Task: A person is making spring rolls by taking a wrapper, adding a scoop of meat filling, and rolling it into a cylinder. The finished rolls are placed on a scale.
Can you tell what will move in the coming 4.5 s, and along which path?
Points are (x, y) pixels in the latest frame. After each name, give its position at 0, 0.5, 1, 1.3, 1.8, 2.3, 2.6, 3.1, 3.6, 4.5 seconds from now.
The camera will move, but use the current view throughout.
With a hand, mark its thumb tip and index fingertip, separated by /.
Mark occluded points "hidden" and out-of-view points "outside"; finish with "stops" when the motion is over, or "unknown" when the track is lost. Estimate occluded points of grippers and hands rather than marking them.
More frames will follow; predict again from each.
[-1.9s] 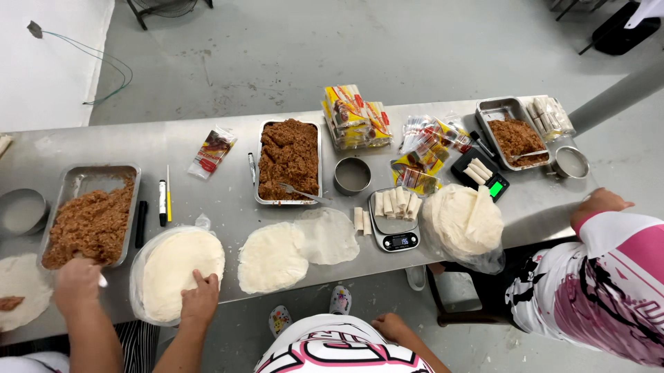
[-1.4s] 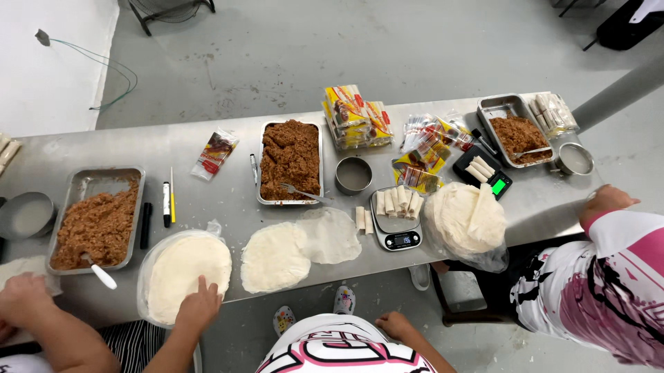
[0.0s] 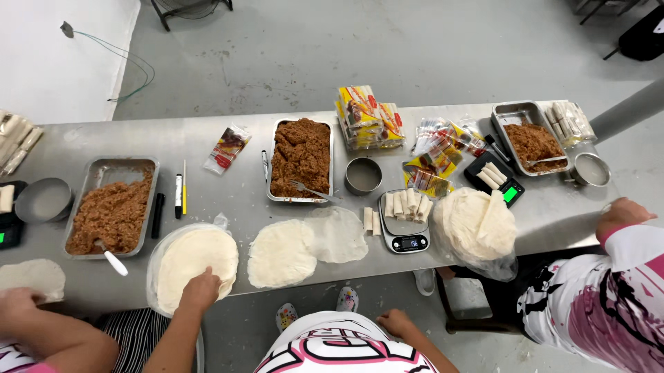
left hand: (220, 281)/(215, 288) (217, 288)/(219, 277) (219, 286)/(219, 278) (218, 288)/(218, 279) (219, 282)/(219, 272) (220, 289)/(216, 274) (219, 291)/(217, 273) (216, 286)/(217, 274) (244, 279)/(244, 273) (302, 301)/(294, 300)
right hand: (375, 318)/(379, 321) (376, 318)/(378, 322) (376, 318)/(379, 320) (376, 318)/(379, 321) (374, 318)/(377, 322) (375, 324)/(377, 326) (374, 324)/(377, 328) (374, 322)/(377, 324) (366, 323)/(370, 327) (418, 304)/(415, 305)

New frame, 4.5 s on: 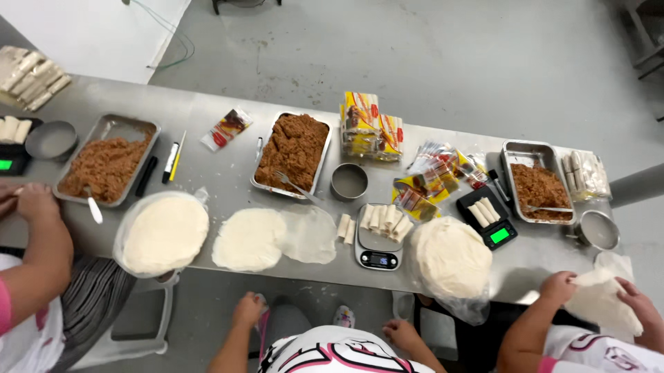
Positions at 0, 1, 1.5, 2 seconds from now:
left hand: (264, 297)/(258, 295) (258, 339)/(254, 349) (231, 305)/(226, 314) (203, 290)/(197, 298)
right hand: (382, 327)/(381, 328) (335, 314)/(339, 318) (299, 310)/(304, 319) (295, 294)/(296, 295)

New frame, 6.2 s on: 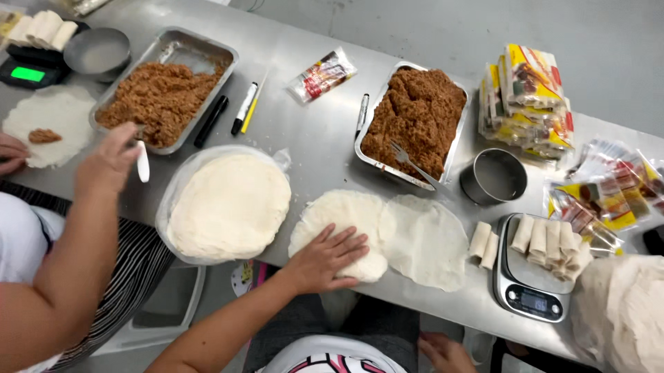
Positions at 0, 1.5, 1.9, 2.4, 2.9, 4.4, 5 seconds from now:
thin translucent spring roll wrapper: (425, 240) (400, 221) (376, 230) (377, 231) (377, 231) (377, 231) (377, 217)
small stack of white wrappers: (340, 232) (256, 178) stops
metal fork: (420, 171) (420, 171) (420, 171) (429, 161) (432, 177) (410, 206) (425, 175)
left hand: (360, 285)/(367, 251) (373, 216)/(379, 212) (349, 261)/(349, 257) (383, 284)/(388, 244) (362, 271)/(351, 243) (355, 280)/(355, 264) (377, 230)/(373, 221)
right hand: (414, 335)/(412, 328) (426, 232)/(425, 221) (434, 247)/(420, 238) (453, 183)/(439, 170) (453, 190)/(438, 183) (432, 221)/(426, 216) (402, 223)/(394, 221)

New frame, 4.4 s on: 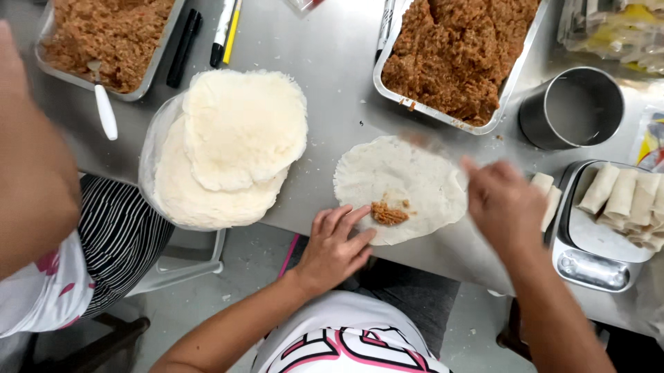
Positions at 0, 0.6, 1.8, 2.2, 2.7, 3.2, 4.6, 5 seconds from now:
thin translucent spring roll wrapper: (400, 190) (400, 172) (417, 177) (403, 169) (400, 171) (409, 206) (416, 198) (419, 198)
metal fork: (444, 153) (480, 111) stops
left hand: (373, 246)/(373, 229) (399, 190)/(396, 177) (395, 205)/(409, 202) (387, 201)/(399, 195) (381, 198)/(395, 193) (395, 238)/(402, 230) (394, 219)/(401, 208) (404, 206)/(403, 204)
right hand: (473, 173)/(465, 167) (433, 179)/(423, 176) (422, 218)/(428, 198) (402, 201)/(402, 188) (553, 111)/(545, 120) (415, 204)/(432, 170) (408, 225)/(413, 211) (414, 206)/(416, 207)

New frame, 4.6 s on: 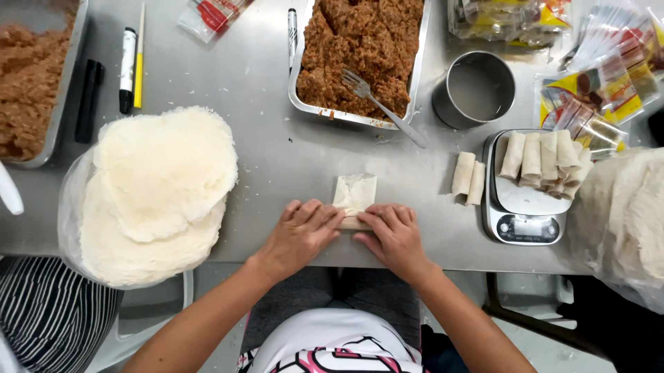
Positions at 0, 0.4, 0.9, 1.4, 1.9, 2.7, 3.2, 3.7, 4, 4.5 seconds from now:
thin translucent spring roll wrapper: (354, 203) (356, 203) (356, 194) (354, 181) (355, 230) (486, 168) (483, 173) stops
small stack of white wrappers: (166, 172) (166, 172) (166, 172) (166, 172) (166, 172) (166, 172) (166, 172) (166, 172) (166, 172) (214, 159)
left hand: (339, 228)/(343, 215) (347, 213)/(347, 210) (343, 201)/(343, 199) (348, 184)/(355, 178) (352, 230)/(354, 219) (337, 249)/(341, 220) (335, 243)/(342, 220) (334, 239)/(338, 224) (333, 243)/(338, 228) (212, 197)/(218, 190)
right hand: (356, 230)/(357, 215) (356, 210)/(359, 210) (360, 201)/(366, 198) (362, 191)/(362, 177) (359, 231)/(358, 219) (463, 183)/(487, 176) (337, 162)/(326, 162) (349, 124)/(344, 74) (318, 88)/(337, 68) (309, 168)/(305, 106)

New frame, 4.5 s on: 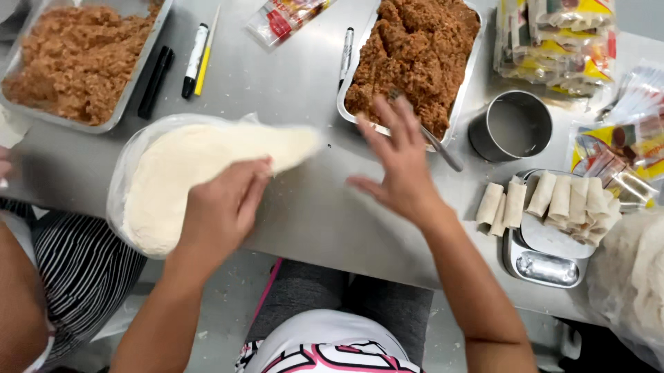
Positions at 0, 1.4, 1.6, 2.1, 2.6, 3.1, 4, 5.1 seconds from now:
small stack of white wrappers: (272, 150) (375, 209) (368, 215) (360, 239) (355, 244) (249, 187) stops
metal fork: (427, 135) (427, 135) (427, 135) (427, 135) (427, 135) (427, 135) (427, 118) (387, 213)
thin wrapper with ragged edges: hidden hidden (363, 213) (374, 209) (382, 204) (399, 234) (358, 193) (358, 193)
left hand: (266, 183)/(273, 179) (341, 236)/(343, 234) (320, 230)/(323, 231) (333, 225)/(336, 215) (335, 224)/(340, 201) (292, 200)/(259, 145) (388, 259)/(392, 214) (352, 246)/(332, 205)
right hand: (353, 173)/(363, 116) (347, 234)/(349, 225) (377, 211)/(373, 213) (382, 214)/(394, 202) (389, 206)/(387, 194) (401, 222)/(400, 215) (448, 149)/(440, 129) (420, 226)/(411, 223)

